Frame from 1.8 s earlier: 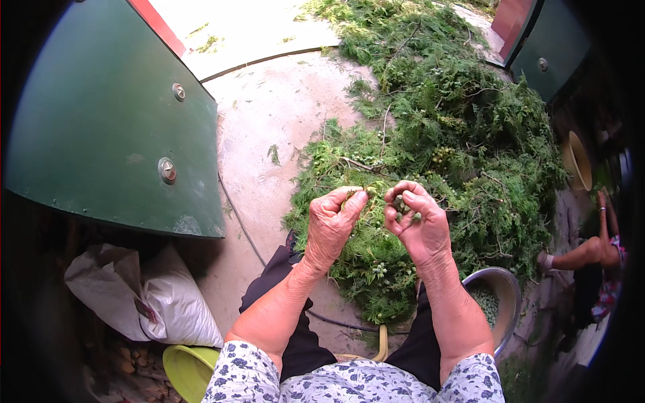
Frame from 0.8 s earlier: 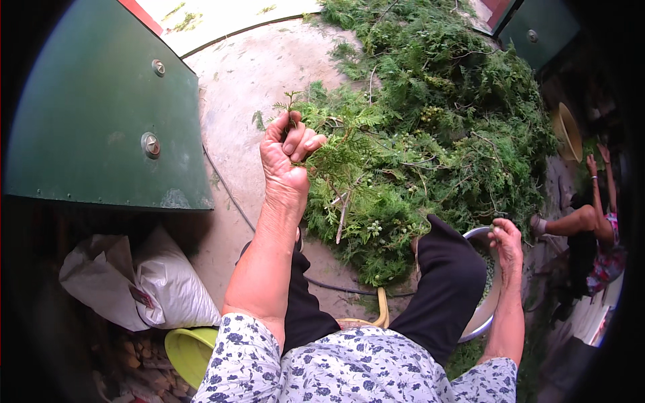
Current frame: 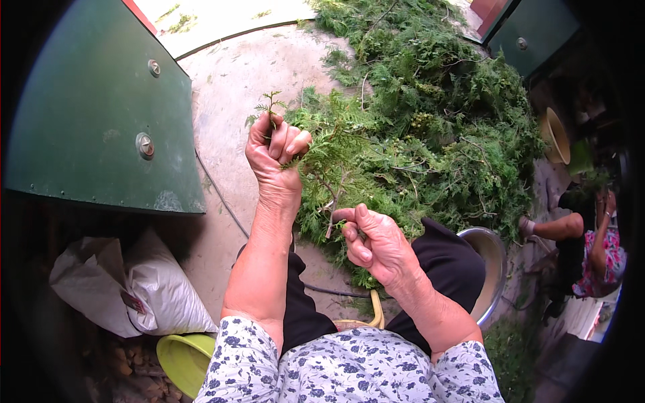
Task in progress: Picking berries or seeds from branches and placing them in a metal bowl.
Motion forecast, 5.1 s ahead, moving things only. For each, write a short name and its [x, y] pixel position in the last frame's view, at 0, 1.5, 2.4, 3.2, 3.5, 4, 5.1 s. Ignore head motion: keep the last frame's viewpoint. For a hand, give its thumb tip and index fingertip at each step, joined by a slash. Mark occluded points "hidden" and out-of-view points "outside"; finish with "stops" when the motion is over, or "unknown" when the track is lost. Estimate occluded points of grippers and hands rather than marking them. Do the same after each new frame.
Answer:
green cypress branch with thin stem: [322, 148] [348, 168] hidden hidden hidden hidden hidden
small cypress sprig with berry cluster: [367, 230] [367, 230] [367, 230] [367, 225] [369, 205] [362, 148] [370, 152]
left hand: [260, 114]/[273, 121] [231, 120]/[243, 120] [222, 126]/[231, 124] [251, 119]/[260, 116] [268, 115]/[278, 113] [369, 167]/[370, 152] [368, 178]/[368, 173]
right hand: [366, 204]/[340, 214] [373, 215]/[372, 223] [370, 186]/[365, 187] [365, 228]/[377, 222] [375, 209]/[376, 202] [375, 169]/[375, 144] [375, 159]/[371, 163]

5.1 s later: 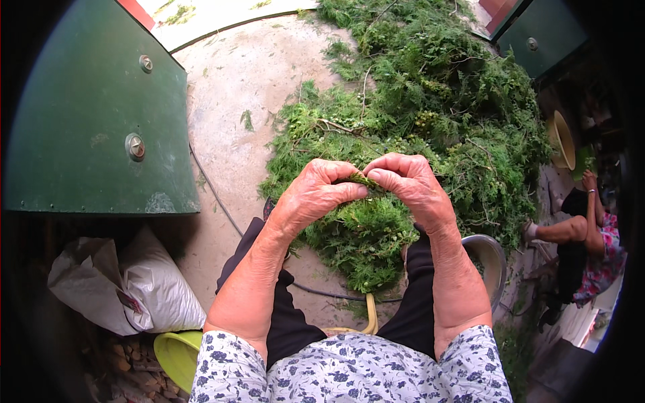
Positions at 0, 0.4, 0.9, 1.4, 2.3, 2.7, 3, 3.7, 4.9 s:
small cypress sprig with berry cluster: [363, 179] [362, 181] [362, 166] [356, 165] [369, 164] [372, 164] [379, 168] [369, 162] [358, 155]
left hand: [363, 193]/[364, 186] [365, 191]/[361, 189] [355, 174]/[356, 168] [359, 180]/[359, 171] [365, 177]/[363, 173] [366, 176]/[365, 171] [370, 180]/[370, 176] [365, 174]/[364, 168] [361, 171]/[362, 152]
right hand: [372, 172]/[368, 175] [387, 153]/[381, 157] [383, 155]/[373, 158] [412, 140]/[408, 139] [413, 140]/[403, 142] [390, 155]/[381, 155] [385, 160]/[379, 164] [379, 163]/[376, 164] [408, 146]/[400, 140]

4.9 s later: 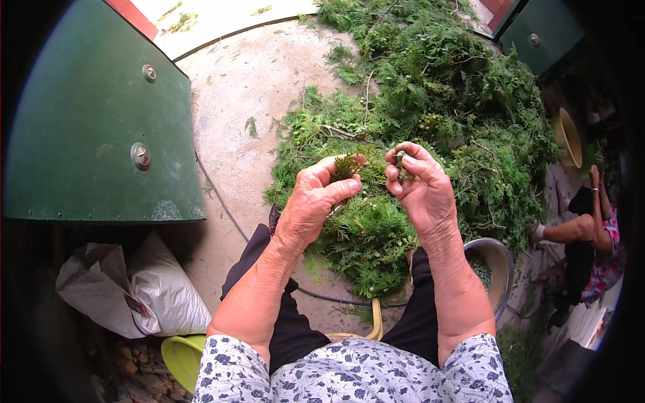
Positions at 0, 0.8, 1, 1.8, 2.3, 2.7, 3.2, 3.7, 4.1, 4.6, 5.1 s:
small cypress sprig with berry cluster: [348, 168] [357, 173] [349, 164] [305, 140] [304, 146] [330, 181] [374, 286] hidden hidden hidden hidden
forked leafy cypress branch: [324, 127] [324, 127] [324, 127] [324, 127] [324, 127] [324, 127] [324, 127] [324, 127] [325, 129] [292, 121] [292, 163]
left hand: [360, 180]/[361, 160] [359, 185]/[348, 141] [346, 166]/[343, 142] [296, 143]/[302, 141] [301, 149]/[298, 143] [302, 158]/[302, 151] [228, 149]/[234, 148] [219, 160]/[226, 155] [229, 165]/[236, 158] [268, 156]/[270, 151] [302, 150]/[298, 145]
right hand: [407, 154]/[399, 147] [368, 185]/[367, 180] [386, 178]/[383, 174] [496, 297]/[497, 293] [505, 246]/[505, 237] [330, 209]/[333, 195] [387, 268]/[390, 264] [362, 136]/[363, 136] [342, 140]/[347, 142] [343, 168]/[339, 169] [338, 258]/[333, 252]

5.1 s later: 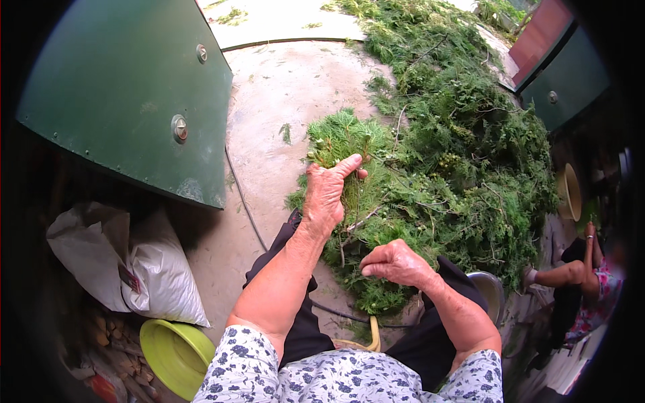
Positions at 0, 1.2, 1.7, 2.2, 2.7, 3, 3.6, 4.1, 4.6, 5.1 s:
forked leafy cypress branch: [350, 166] [408, 190] [407, 186] [409, 204] [412, 219] [408, 218] [414, 203] [389, 172] [382, 167] [392, 182]
left hand: [361, 157]/[357, 152] [414, 211]/[415, 197] [403, 212]/[408, 206] [416, 197]/[419, 191] [412, 205]/[407, 204] [407, 205]/[397, 205] [405, 188]/[406, 188] [359, 144]/[368, 145] [346, 146]/[354, 148] [309, 135]/[310, 129]
right hand: [367, 259]/[363, 254] [429, 190]/[427, 183] [399, 202]/[402, 191] [434, 178]/[429, 174] [426, 182]/[420, 190] [434, 184]/[427, 180] [468, 183]/[461, 179] [489, 316]/[489, 312] [407, 252]/[404, 237] [409, 247]/[405, 246]

